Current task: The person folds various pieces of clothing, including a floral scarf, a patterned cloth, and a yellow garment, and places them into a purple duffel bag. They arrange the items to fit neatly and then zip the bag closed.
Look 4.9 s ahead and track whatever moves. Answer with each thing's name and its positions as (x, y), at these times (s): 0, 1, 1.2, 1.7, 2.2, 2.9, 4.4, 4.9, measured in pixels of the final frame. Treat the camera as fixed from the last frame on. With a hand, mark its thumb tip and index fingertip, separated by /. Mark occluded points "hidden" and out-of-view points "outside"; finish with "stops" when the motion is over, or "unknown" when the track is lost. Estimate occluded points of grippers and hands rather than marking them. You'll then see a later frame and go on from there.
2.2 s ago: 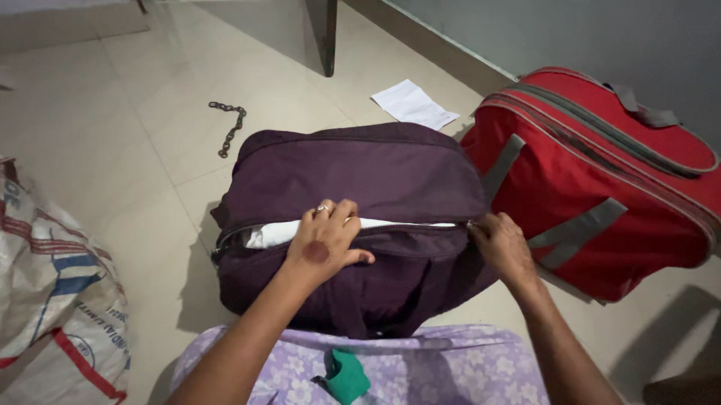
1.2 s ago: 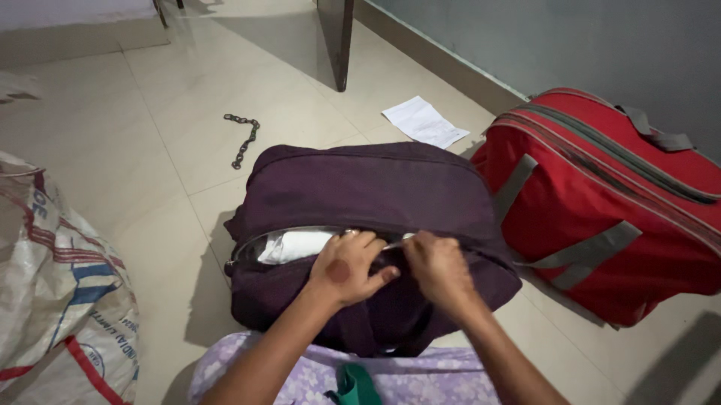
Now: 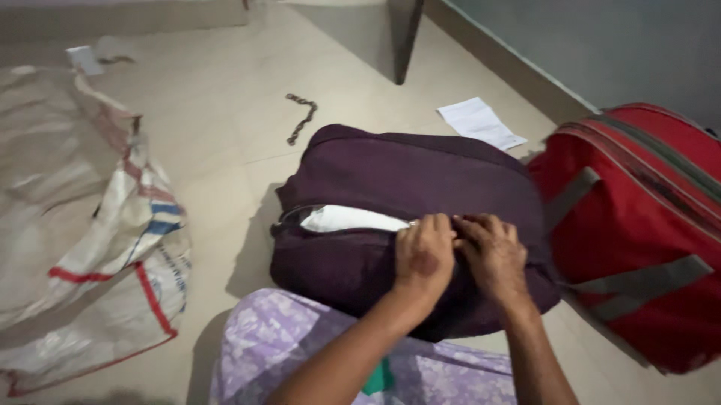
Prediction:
purple duffel bag: (411, 223) (389, 236) (401, 234) (410, 229) (397, 223) stops
left hand: (451, 231)/(444, 233) (330, 205)/(325, 215) (300, 204)/(294, 215) (261, 214)/(252, 222) (269, 253)/(262, 227) (280, 246)/(260, 233) (450, 282)/(441, 256) (474, 285)/(482, 262)
right hand: (460, 241)/(460, 220) (386, 241)/(389, 220) (335, 223)/(345, 211) (346, 211)/(353, 214) (425, 276)/(459, 247) (498, 262)/(530, 248) (464, 312)/(476, 274) (480, 301)/(509, 270)

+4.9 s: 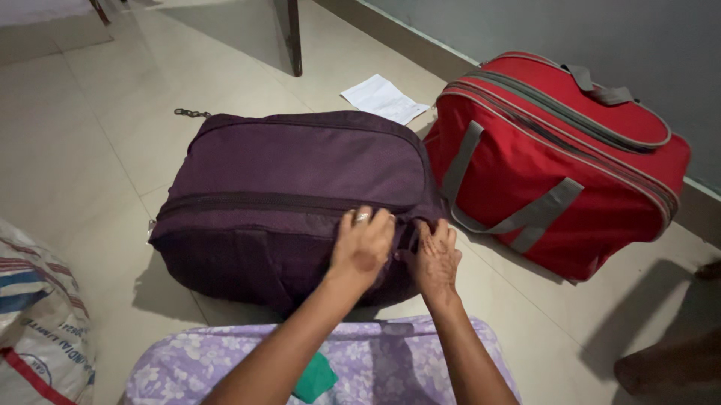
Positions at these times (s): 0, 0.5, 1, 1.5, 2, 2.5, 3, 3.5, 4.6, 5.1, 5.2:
purple duffel bag: (299, 208) (296, 209) (313, 203) (285, 218) (217, 220) (225, 196) (261, 169) (291, 162) (328, 190) outside outside
left hand: (384, 244)/(386, 221) (386, 232)/(386, 228) (390, 236)/(392, 223) (345, 258)/(351, 225) (246, 245)/(224, 211) (218, 207)/(205, 183) (219, 204)/(211, 178) (297, 152)/(284, 123) (380, 182)/(354, 147) (495, 364)/(512, 330) outside/(556, 379)
right hand: (396, 257)/(416, 222) (405, 266)/(436, 231) (425, 249)/(437, 249) (395, 241)/(402, 225) (366, 225)/(355, 209) (271, 194)/(282, 163) (246, 150)/(257, 119) (410, 151)/(411, 145) (435, 194)/(433, 187) (507, 348)/(538, 316) outside/(603, 391)

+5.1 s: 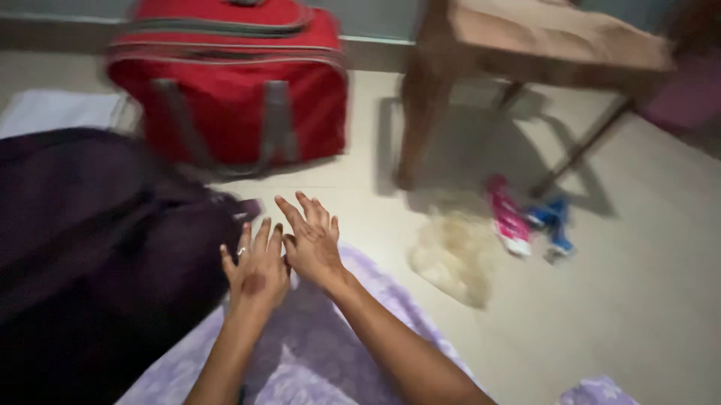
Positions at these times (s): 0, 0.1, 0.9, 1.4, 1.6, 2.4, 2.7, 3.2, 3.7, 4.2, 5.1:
purple duffel bag: (101, 264) (101, 264) (101, 264) (101, 264) outside outside outside outside stops
left hand: (286, 258)/(277, 226) (325, 261)/(323, 228) (391, 204)/(395, 149) (54, 319)/outside outside outside outside unknown
right hand: (285, 241)/(281, 202) (341, 245)/(345, 209) (448, 181)/(460, 151) (145, 275)/(100, 241) outside outside outside outside outside outside outside

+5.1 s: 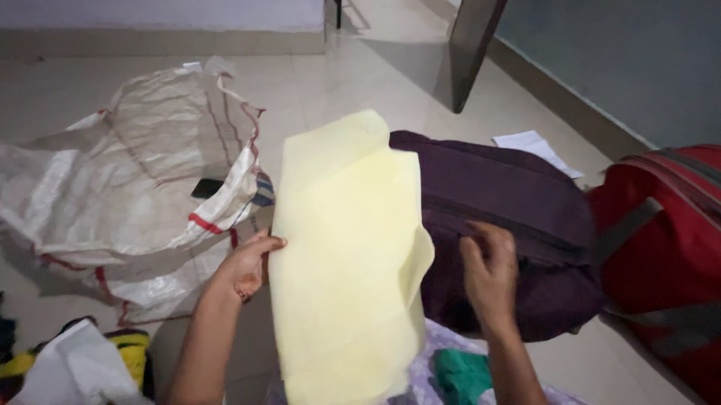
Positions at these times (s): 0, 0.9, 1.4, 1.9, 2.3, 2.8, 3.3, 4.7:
purple duffel bag: (501, 231) (501, 231) (501, 231) (501, 231) (501, 231) (501, 231) (501, 231) (468, 215)
pale yellow cloth: (349, 259) (350, 278) (350, 282) (348, 354) (345, 347) (347, 356) (343, 383) (360, 328)
left hand: (285, 242)/(293, 229) (303, 276)/(294, 267) (295, 236)/(295, 216) (276, 283)/(294, 283) (311, 310)/(308, 253) (313, 399)/(307, 346) (333, 403)/(327, 341) (372, 286)/(349, 229)
right hand: (457, 248)/(466, 224) (399, 295)/(405, 286) (403, 254)/(399, 244) (402, 300)/(383, 298) (375, 317)/(367, 250) (339, 390)/(327, 345) (366, 402)/(358, 332) (341, 203)/(343, 200)

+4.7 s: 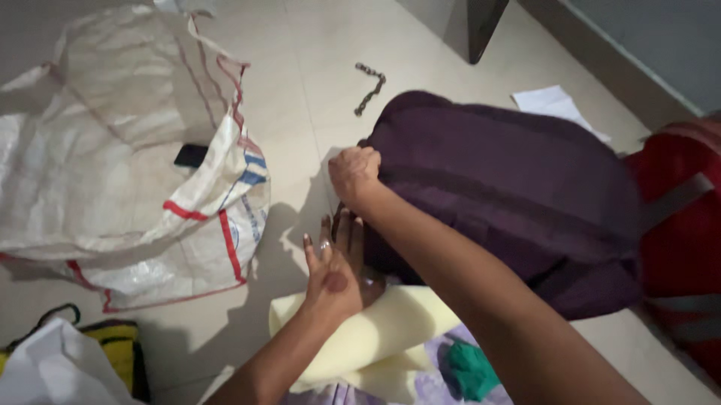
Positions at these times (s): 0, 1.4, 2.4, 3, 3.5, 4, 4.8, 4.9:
purple duffel bag: (501, 202) (488, 209) (649, 297) (589, 231) (606, 180) (607, 184) (584, 192) (591, 189)
pale yellow cloth: (366, 332) (398, 338) (529, 209) (579, 188) (558, 231) (564, 238) (566, 226) (560, 230)
left hand: (380, 281)/(354, 214) (430, 317)/(426, 277) (523, 232)/(511, 181) (584, 185)/(576, 176) (568, 224)/(574, 218) (560, 228)/(570, 196) (556, 265)/(572, 231) (550, 251)/(558, 235)
right hand: (343, 176)/(346, 172) (640, 235)/(650, 235) (594, 281)/(589, 253) (601, 259)/(590, 232) (600, 271)/(590, 252) (603, 286)/(616, 252) (595, 268)/(591, 251) (589, 265)/(596, 251)

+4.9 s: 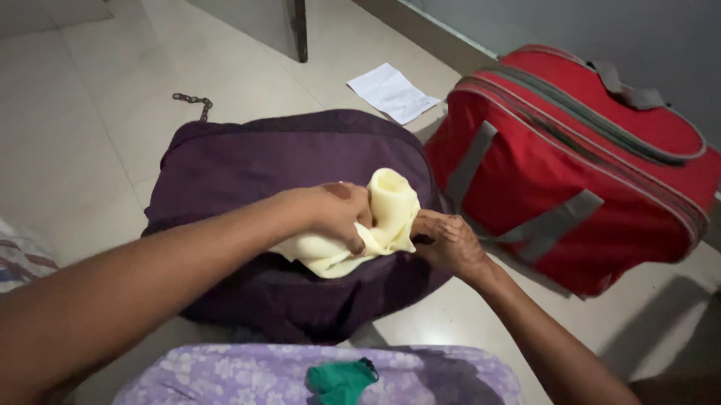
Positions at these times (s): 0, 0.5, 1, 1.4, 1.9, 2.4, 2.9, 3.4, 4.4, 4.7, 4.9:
purple duffel bag: (299, 219) (294, 215) (304, 224) (300, 221) (299, 223) (298, 225) (300, 225) (298, 221) (297, 211) (298, 215) (292, 207)
pale yellow cloth: (360, 231) (349, 236) (352, 225) (345, 221) (355, 214) (357, 209) (358, 221) (358, 226) (338, 237) (337, 261) (331, 256)
left hand: (356, 256)/(367, 232) (360, 254)/(371, 239) (363, 253)/(376, 216) (356, 252)/(375, 213) (352, 242)/(374, 196) (352, 217)/(375, 175) (371, 217)/(377, 211) (369, 226)/(390, 173) (353, 235)/(378, 208) (358, 254)/(379, 249) (374, 246)/(376, 246)
right hand: (409, 246)/(409, 230) (409, 256)/(409, 240) (413, 267)/(405, 240) (410, 272)/(399, 243) (418, 258)/(408, 234) (417, 277)/(390, 242) (419, 270)/(407, 250) (421, 272)/(400, 252) (415, 246)/(411, 243) (416, 251)/(408, 249) (415, 244)/(408, 238)

